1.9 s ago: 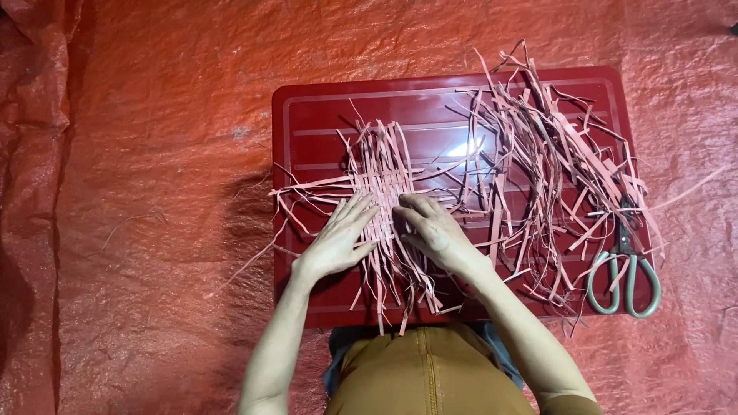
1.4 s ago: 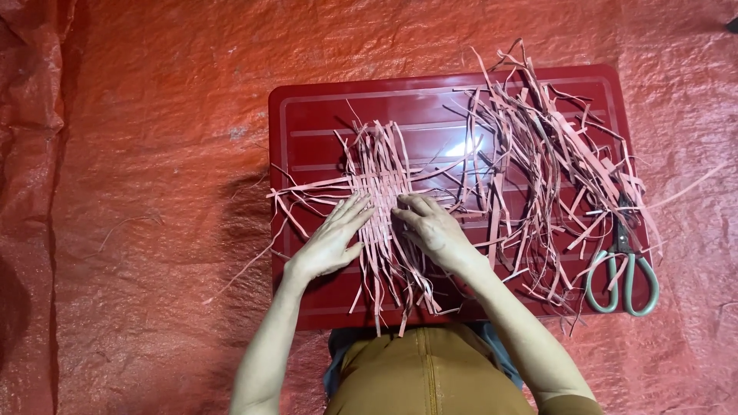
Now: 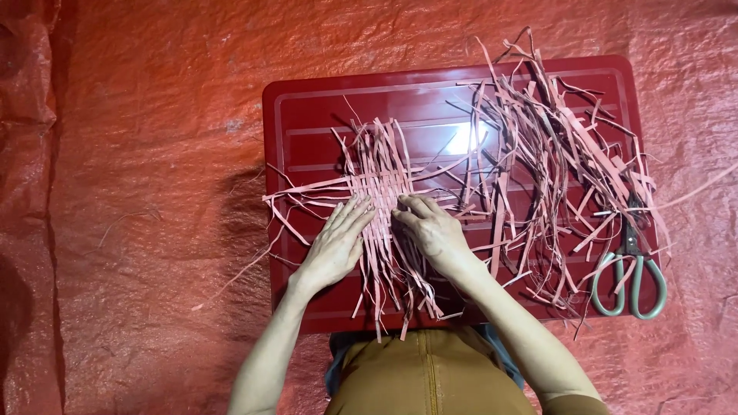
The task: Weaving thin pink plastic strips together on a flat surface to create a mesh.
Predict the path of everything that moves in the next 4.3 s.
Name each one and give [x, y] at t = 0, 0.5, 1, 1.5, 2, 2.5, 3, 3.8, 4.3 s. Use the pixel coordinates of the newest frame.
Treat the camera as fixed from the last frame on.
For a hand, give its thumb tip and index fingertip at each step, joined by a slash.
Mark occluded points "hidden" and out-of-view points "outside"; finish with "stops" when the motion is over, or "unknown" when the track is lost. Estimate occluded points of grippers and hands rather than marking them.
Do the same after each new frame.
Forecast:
left hand: [358, 245]/[374, 214] [371, 247]/[374, 216] [376, 243]/[374, 216] [375, 240]/[376, 215] [365, 249]/[376, 217] [359, 248]/[375, 217] [358, 245]/[374, 216] [362, 243]/[374, 219] [390, 240]/[393, 221]
right hand: [406, 230]/[398, 218] [407, 238]/[398, 220] [411, 234]/[398, 217] [407, 225]/[397, 216] [407, 235]/[396, 218] [406, 234]/[396, 216] [406, 236]/[395, 215] [402, 233]/[397, 219] [432, 225]/[419, 206]

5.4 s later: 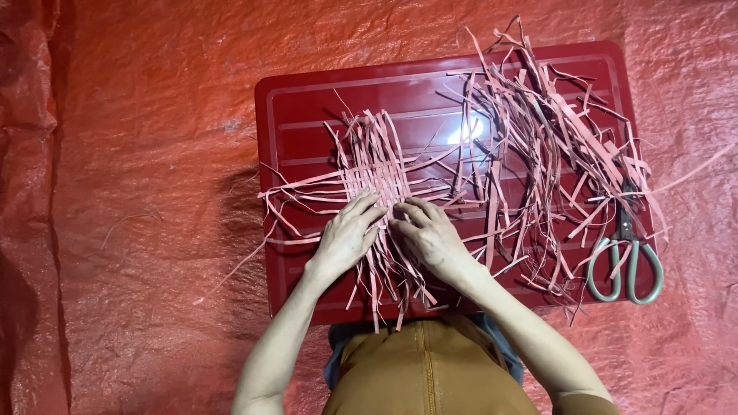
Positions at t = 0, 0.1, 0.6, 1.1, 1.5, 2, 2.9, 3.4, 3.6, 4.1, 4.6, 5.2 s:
left hand: [375, 232]/[385, 214] [375, 232]/[386, 215] [373, 230]/[386, 213] [375, 230]/[383, 210] [377, 229]/[385, 210] [370, 221]/[382, 199] [356, 239]/[358, 211] [358, 239]/[359, 212] [357, 238]/[358, 213] [348, 237]/[357, 212] [348, 249]/[355, 206] [349, 250]/[348, 209]
right hand: [405, 237]/[394, 224] [406, 237]/[394, 224] [402, 234]/[395, 223] [408, 233]/[396, 223] [408, 232]/[397, 224] [411, 231]/[396, 224] [395, 228]/[385, 200] [398, 229]/[384, 202] stops

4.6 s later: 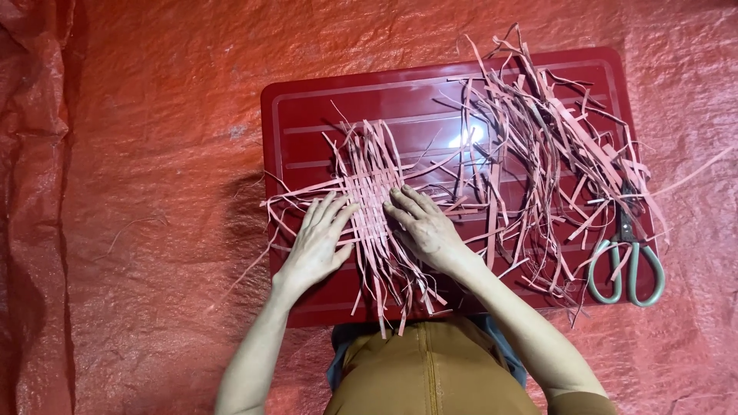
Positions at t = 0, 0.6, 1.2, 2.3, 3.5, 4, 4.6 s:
left hand: [350, 249]/[358, 208] [351, 251]/[351, 211] [348, 223]/[337, 189] [344, 215]/[340, 185] [400, 222]/[398, 184] stops
right hand: [396, 235]/[384, 210] [397, 234]/[385, 209] [396, 235]/[384, 209] [413, 219]/[399, 181] [414, 232]/[411, 208] [412, 235]/[406, 208] [412, 233]/[404, 207]

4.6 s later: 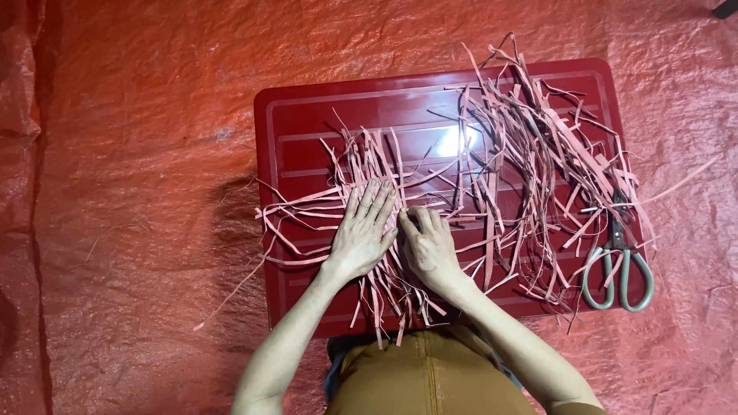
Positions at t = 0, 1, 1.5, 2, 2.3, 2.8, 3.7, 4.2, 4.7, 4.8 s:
left hand: [397, 231]/[394, 193] [399, 232]/[394, 192] [398, 232]/[395, 192] [393, 233]/[394, 193] [386, 216]/[393, 186] [378, 207]/[397, 181] [375, 209]/[394, 180] [375, 197]/[398, 171] [392, 229]/[399, 206] [395, 233]/[401, 210]
right hand: [410, 242]/[402, 216] [429, 230]/[417, 208] [410, 226]/[409, 191] [404, 229]/[399, 194] [410, 225]/[401, 197] [409, 226]/[401, 199] [416, 256]/[412, 236] [431, 256]/[423, 238] outside outside

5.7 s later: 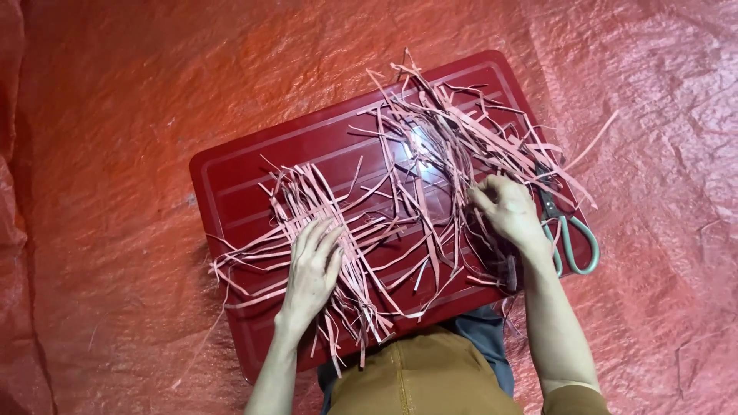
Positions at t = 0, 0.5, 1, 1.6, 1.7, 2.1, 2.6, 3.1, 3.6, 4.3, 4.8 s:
woven pink strip mesh: [323, 240] [323, 240] [325, 240] [325, 240] [325, 240] [325, 240] [323, 244] [308, 245] stops
single pink plastic strip: [476, 194] [587, 223] [380, 275] [370, 223] [333, 230] [251, 235] [270, 204] [259, 205] [288, 197] [302, 179] [303, 165]
left hand: [341, 250]/[341, 231] [338, 255]/[338, 230] [339, 249]/[356, 239] [151, 314]/[142, 293] [223, 307]/[216, 293] [244, 243]/[250, 237] [265, 214]/[272, 207] [259, 217]/[266, 212] [287, 205]/[294, 199] [310, 184]/[306, 176] [309, 172]/[310, 172]
right hand: [466, 195]/[470, 197] [577, 222]/[577, 240] [391, 278]/[392, 289] [378, 234]/[373, 230] [348, 234]/[343, 232] [315, 203]/[304, 191] [307, 252]/[293, 225] [295, 214]/[284, 214] [328, 185]/[318, 186] [332, 194]/[322, 191] [334, 198]/[327, 199]

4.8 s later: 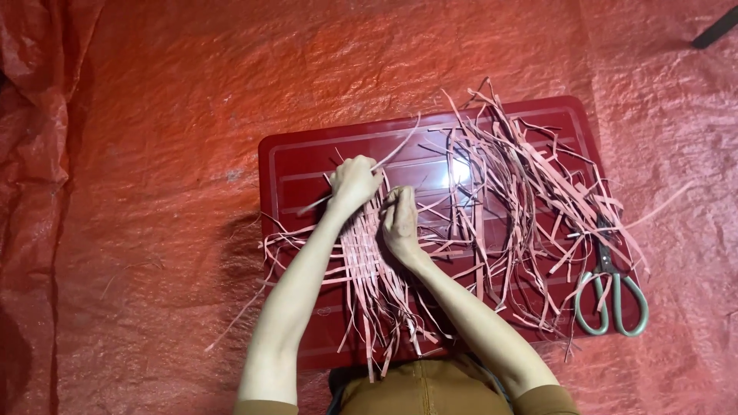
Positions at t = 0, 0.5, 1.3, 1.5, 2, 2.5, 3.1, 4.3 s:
woven pink strip mesh: [368, 242] [370, 246] [371, 242] [372, 244] [370, 246] [370, 245] [369, 240] [383, 239]
single pink plastic strip: [375, 167] [367, 170] [376, 150] [389, 169] [376, 190] [372, 201] [451, 155] hidden
left hand: [379, 175]/[378, 175] [362, 172]/[366, 167] [383, 163]/[386, 161] [393, 177]/[397, 178] [373, 190]/[379, 189] [365, 204]/[375, 202] [434, 164]/[449, 152] [546, 215]/[548, 214]
right hand: [397, 205]/[391, 205] [396, 206]/[389, 204] [395, 201]/[394, 179] [387, 200]/[387, 190] [398, 208]/[391, 205] [406, 206]/[396, 199] [391, 209]/[380, 205] [394, 207]/[381, 207]

